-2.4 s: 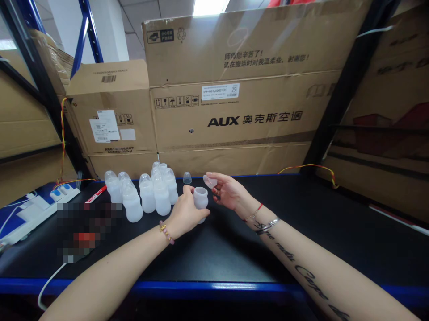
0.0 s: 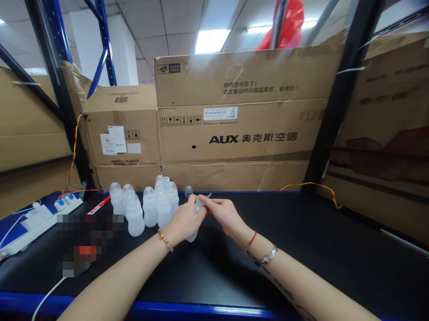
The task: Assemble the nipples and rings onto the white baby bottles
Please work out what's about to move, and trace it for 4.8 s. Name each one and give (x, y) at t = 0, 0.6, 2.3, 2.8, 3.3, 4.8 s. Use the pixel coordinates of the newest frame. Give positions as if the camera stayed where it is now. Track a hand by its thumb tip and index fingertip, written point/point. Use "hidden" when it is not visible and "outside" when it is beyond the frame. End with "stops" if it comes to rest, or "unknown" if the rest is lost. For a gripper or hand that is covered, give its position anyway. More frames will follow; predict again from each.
white baby bottle: (194, 221) (197, 224) (198, 222) (200, 222) (201, 219) (206, 221)
clear nipple with ring: (202, 202) (206, 203) (205, 204) (207, 201) (207, 200) (213, 198)
left hand: (206, 204)/(203, 204) (211, 205)/(209, 202) (214, 226)/(200, 210) (210, 219)/(207, 206) (220, 223)/(205, 207) (216, 209)/(217, 212)
right hand: (199, 194)/(200, 206) (201, 195)/(205, 203) (197, 198)/(204, 210) (200, 195)/(202, 200) (200, 194)/(204, 206) (205, 191)/(208, 200)

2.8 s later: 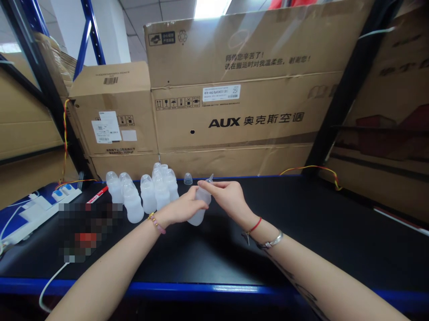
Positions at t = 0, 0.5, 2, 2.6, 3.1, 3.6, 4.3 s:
white baby bottle: (199, 208) (200, 205) (205, 207) (206, 200) (209, 202) (180, 170) (165, 163)
clear nipple with ring: (206, 187) (206, 187) (212, 184) (213, 185) (215, 183) (181, 147) (163, 135)
left hand: (209, 205)/(206, 192) (219, 208)/(204, 194) (215, 194)/(216, 197) (217, 204)/(208, 196) (220, 205)/(210, 207) (189, 167)/(181, 173) (175, 157)/(170, 159)
right hand: (199, 182)/(201, 187) (198, 180)/(203, 192) (204, 177)/(207, 186) (206, 179)/(210, 189) (207, 178)/(213, 188) unknown

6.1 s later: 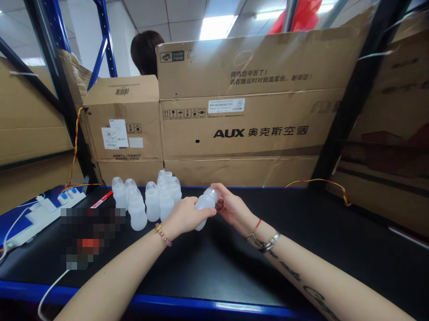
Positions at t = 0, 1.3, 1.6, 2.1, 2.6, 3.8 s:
white baby bottle: (204, 210) (201, 223) (202, 211) (205, 212) (213, 215) (139, 155)
clear nipple with ring: (212, 195) hidden (192, 185) hidden hidden hidden
clear dome cap: (213, 193) (204, 195) (191, 181) (191, 183) (201, 188) (127, 135)
left hand: (214, 210)/(203, 213) (216, 203)/(210, 192) (205, 186)/(195, 180) (196, 179)/(194, 180) (208, 190)/(202, 180) (140, 141)/(127, 134)
right hand: (212, 185)/(221, 194) (204, 186)/(203, 196) (206, 186)/(203, 195) (202, 223)/(200, 217) (206, 224)/(207, 220) (190, 223)/(205, 196)

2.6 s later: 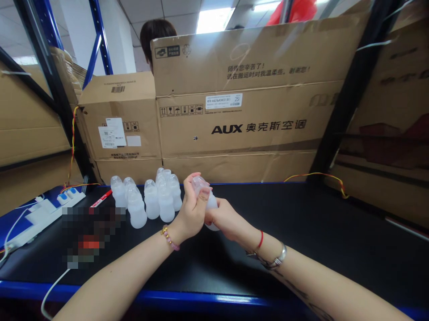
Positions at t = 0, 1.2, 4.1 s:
white baby bottle: (211, 210) (137, 153) (143, 185)
clear dome cap: (198, 185) (124, 133) (142, 176)
left hand: (206, 186)/(200, 177) (137, 139)/(124, 133) (265, 211)/(270, 199)
right hand: (204, 220)/(205, 216) (190, 219)/(204, 192) unknown

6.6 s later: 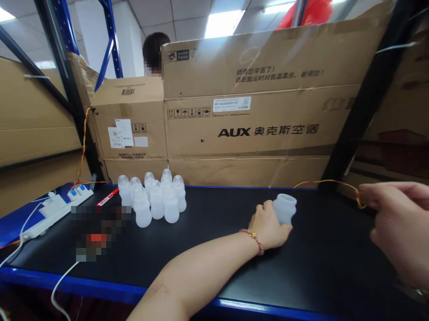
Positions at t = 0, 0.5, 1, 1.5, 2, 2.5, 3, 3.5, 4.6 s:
white baby bottle: (171, 208) (171, 208) (171, 208) (171, 210) (215, 219) (217, 220) (216, 223) (217, 225) (216, 228)
clear dome cap: (169, 189) (169, 189) (179, 191) (191, 192) (204, 194) (207, 195) (207, 195) (206, 195) (205, 198)
left hand: (295, 229)/(274, 204) (249, 239)/(249, 219) (179, 185)/(170, 178) (181, 193)/(174, 184) (218, 197)/(212, 192) (215, 192)/(210, 188) (216, 191)/(211, 189) (213, 192)/(209, 189) (221, 197)/(213, 198)
right hand: (355, 185)/(359, 192) (252, 213)/(259, 223) (219, 221)/(220, 216) (204, 228)/(215, 207) (204, 224)/(207, 213) (206, 225)/(207, 215) (207, 228)/(207, 221) (207, 230)/(206, 221) (206, 233)/(206, 226)

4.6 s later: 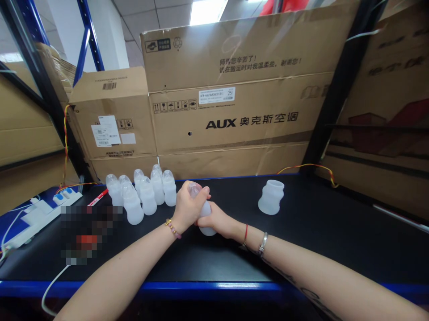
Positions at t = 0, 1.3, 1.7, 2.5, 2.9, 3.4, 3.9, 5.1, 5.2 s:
white baby bottle: (206, 218) (211, 211) (208, 215) (209, 216) (208, 204) (207, 205) hidden (207, 207) (207, 207)
clear dome cap: (194, 190) (191, 198) hidden hidden hidden hidden hidden hidden hidden
left hand: (209, 187)/(201, 189) (197, 203)/(192, 191) (203, 190)/(208, 188) (208, 191)/(204, 191) (212, 195)/(208, 187) (217, 201)/(211, 189) (216, 196)/(209, 185) (215, 196)/(214, 185) (214, 196)/(212, 183)
right hand: (196, 223)/(196, 217) (200, 212)/(203, 206) (198, 218)/(201, 211) (199, 218)/(198, 214) (200, 213)/(199, 203) (195, 213)/(196, 207) unknown

